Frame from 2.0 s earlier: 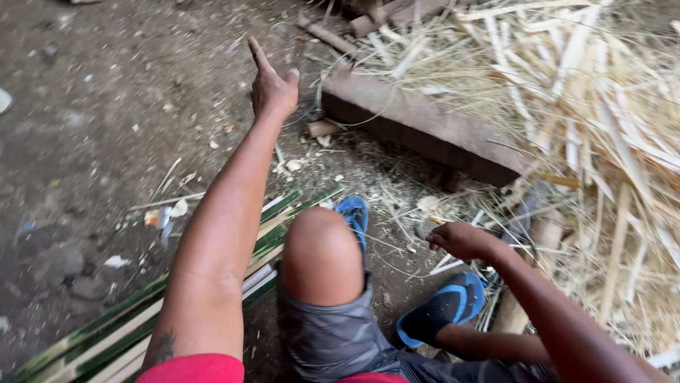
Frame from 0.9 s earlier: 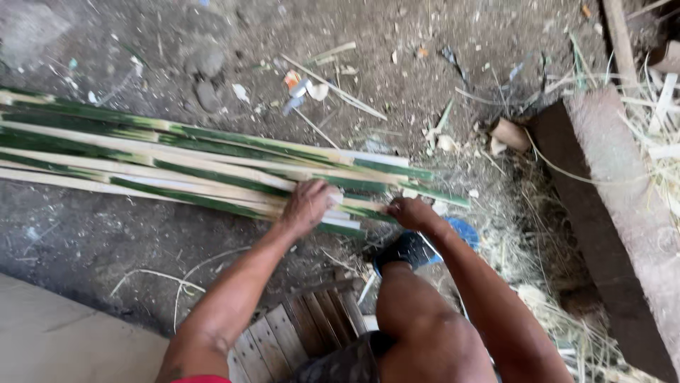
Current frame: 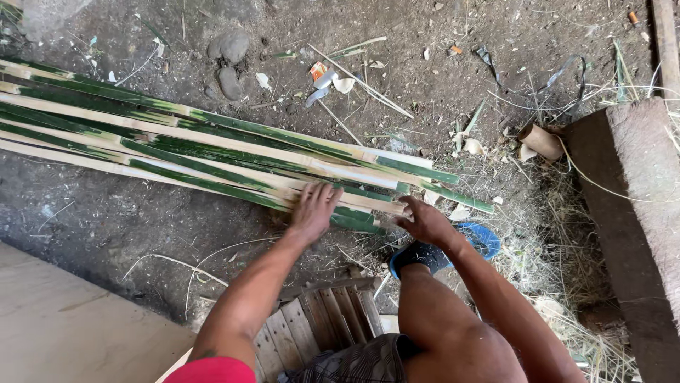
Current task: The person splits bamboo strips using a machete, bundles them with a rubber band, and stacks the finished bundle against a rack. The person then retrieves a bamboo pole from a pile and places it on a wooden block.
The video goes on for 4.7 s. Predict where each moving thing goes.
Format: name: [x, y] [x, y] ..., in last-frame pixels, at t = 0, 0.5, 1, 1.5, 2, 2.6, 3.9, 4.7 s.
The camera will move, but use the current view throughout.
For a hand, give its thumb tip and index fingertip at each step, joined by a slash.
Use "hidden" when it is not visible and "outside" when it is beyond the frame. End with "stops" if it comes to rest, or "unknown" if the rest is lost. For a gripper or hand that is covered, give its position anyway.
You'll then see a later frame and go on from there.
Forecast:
bundle of green and pale bamboo strips: [186, 147] [214, 156] [266, 179] [295, 185] [315, 195] [373, 222] [261, 188] [286, 189]
left hand: [323, 215]/[338, 187] [383, 227]/[388, 195] [420, 247]/[429, 207] [465, 235]/[476, 177] [401, 233]/[421, 202] [497, 279]/[516, 234] [355, 180]/[367, 141] [422, 180]/[435, 172]
right hand: [395, 217]/[399, 200] [456, 192]/[417, 197] [453, 228]/[445, 216] [460, 224]/[460, 223] [577, 243]/[571, 248] [580, 267]/[565, 264] [455, 209]/[460, 205] [514, 206]/[525, 203]

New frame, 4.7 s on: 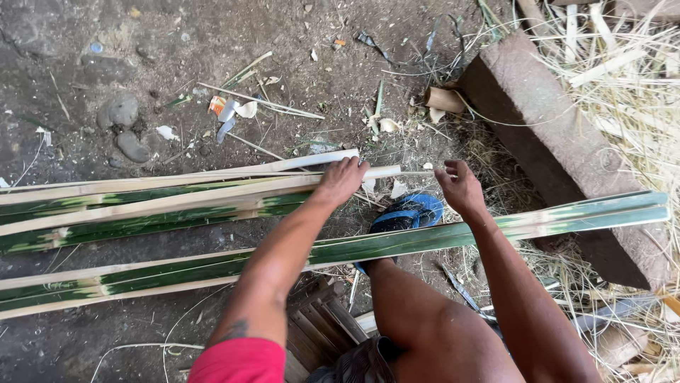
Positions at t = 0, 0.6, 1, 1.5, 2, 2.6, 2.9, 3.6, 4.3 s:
bundle of green and pale bamboo strips: [212, 234] [231, 229] [224, 235] [213, 242] [251, 238] [299, 245] [307, 241] [227, 239] [221, 241]
left hand: [353, 174]/[363, 162] [410, 186]/[424, 151] [368, 193]/[379, 172] [419, 203]/[436, 161] [406, 221]/[428, 195] [471, 233]/[485, 202] [487, 229]/[496, 204] [307, 215]/[309, 172] [286, 206]/[295, 181]
right hand: [439, 169]/[450, 162] [469, 156]/[433, 170] [447, 174]/[436, 173] [465, 167]/[464, 172] [579, 170]/[576, 175] [645, 173]/[662, 182] [528, 188]/[541, 178] [356, 195]/[360, 189] [360, 189]/[363, 188]

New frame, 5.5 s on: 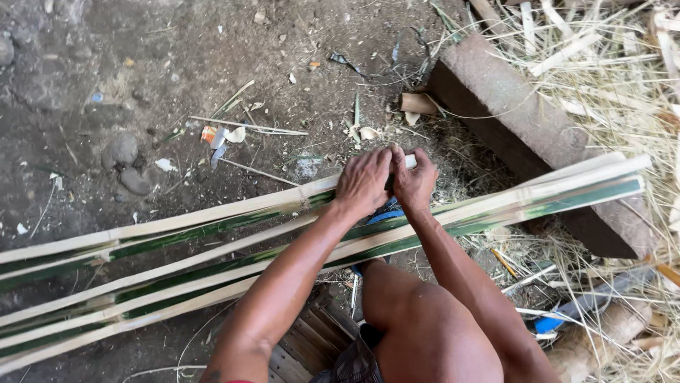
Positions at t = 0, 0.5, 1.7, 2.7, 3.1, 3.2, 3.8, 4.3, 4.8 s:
bundle of green and pale bamboo strips: [266, 243] [331, 235] [415, 221] [409, 217] [407, 217] [410, 218] [417, 218] [406, 215] [421, 204]
dark rubber band strip: [461, 278] [461, 278] [461, 278] [479, 233] [479, 172] [478, 163] [499, 196] [466, 205] [502, 208]
left hand: [383, 194]/[386, 147] [407, 227]/[437, 178] [441, 224]/[440, 199] [460, 188]/[447, 179] [457, 180]/[457, 182] [456, 166]/[458, 170] [472, 182]/[464, 185] [452, 178]/[452, 184] [469, 175]/[467, 182]
right hand: [397, 149]/[402, 159] [602, 142]/[602, 147] [508, 185]/[506, 190] [462, 245]/[462, 249] [461, 201]/[454, 198] [457, 206]/[449, 207] [470, 140]/[475, 147] [439, 227]/[448, 219] [494, 232]/[484, 239]

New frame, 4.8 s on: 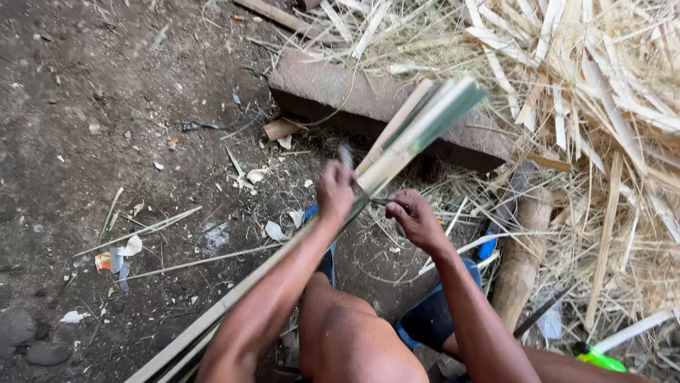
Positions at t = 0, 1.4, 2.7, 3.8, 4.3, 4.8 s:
bundle of green and pale bamboo strips: [324, 218] [321, 238] [328, 233] stops
left hand: [348, 172]/[352, 177] [364, 183]/[359, 185] [352, 182]/[345, 184] [350, 159]/[353, 174] [352, 190]/[346, 182] [359, 193]/[354, 188]
right hand: [388, 210]/[387, 218] [371, 178]/[371, 175] [372, 210]/[379, 218] [357, 210]/[364, 215] [361, 195]/[365, 186] [358, 191]/[357, 189]

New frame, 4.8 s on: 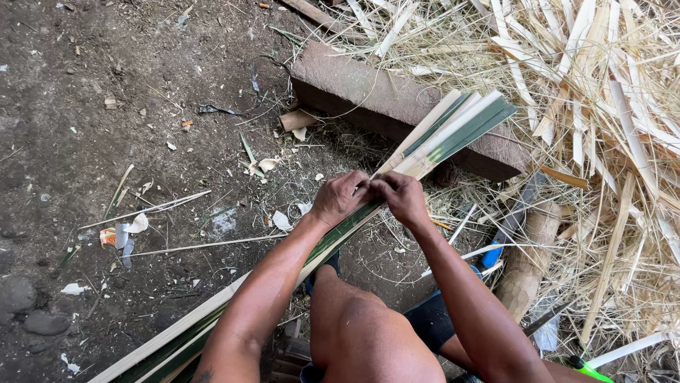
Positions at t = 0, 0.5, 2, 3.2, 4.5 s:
bundle of green and pale bamboo strips: [340, 229] [338, 224] [356, 184] [354, 165] [394, 138]
dark rubber band strip: [370, 187] [373, 192] [407, 133] hidden hidden
left hand: [371, 188]/[367, 182] [363, 193]/[364, 195] [356, 204]/[344, 173] [319, 215]/[299, 179] [331, 254]/[300, 194]
right hand: [372, 185]/[370, 183] [377, 191]/[381, 173] [398, 167]/[387, 166] [391, 189]/[359, 188] [362, 190]/[346, 184]

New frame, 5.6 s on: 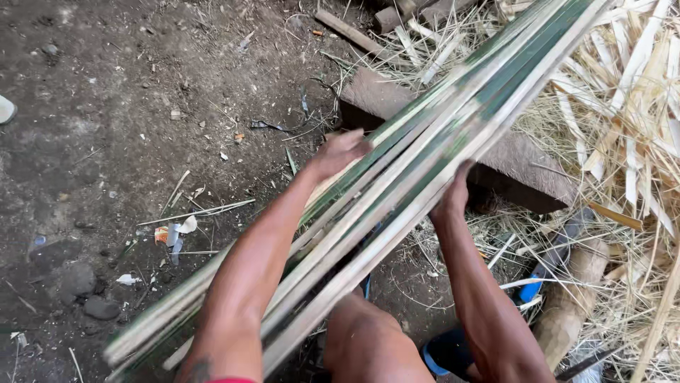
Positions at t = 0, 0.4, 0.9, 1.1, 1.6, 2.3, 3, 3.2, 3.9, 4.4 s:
bundle of green and pale bamboo strips: [420, 160] [436, 145] [453, 144] [466, 134] [454, 131] [462, 142] [451, 141] [453, 132] [465, 141] [464, 139]
left hand: [363, 156]/[352, 149] [341, 213]/[324, 189] [388, 237]/[365, 182] [396, 230]/[365, 168] [365, 181]/[356, 166] [383, 226]/[371, 175] [368, 197]/[358, 167] [366, 196]/[357, 162] [381, 181]/[363, 170] [395, 240]/[371, 178]
right hand: [461, 165]/[440, 162] [412, 208]/[403, 206] [439, 198]/[415, 188] [431, 191]/[412, 184] [408, 195]/[399, 204] [430, 190]/[445, 189] [392, 205]/[380, 194] [385, 201]/[384, 198] [391, 184]/[400, 189] [450, 196]/[434, 197]

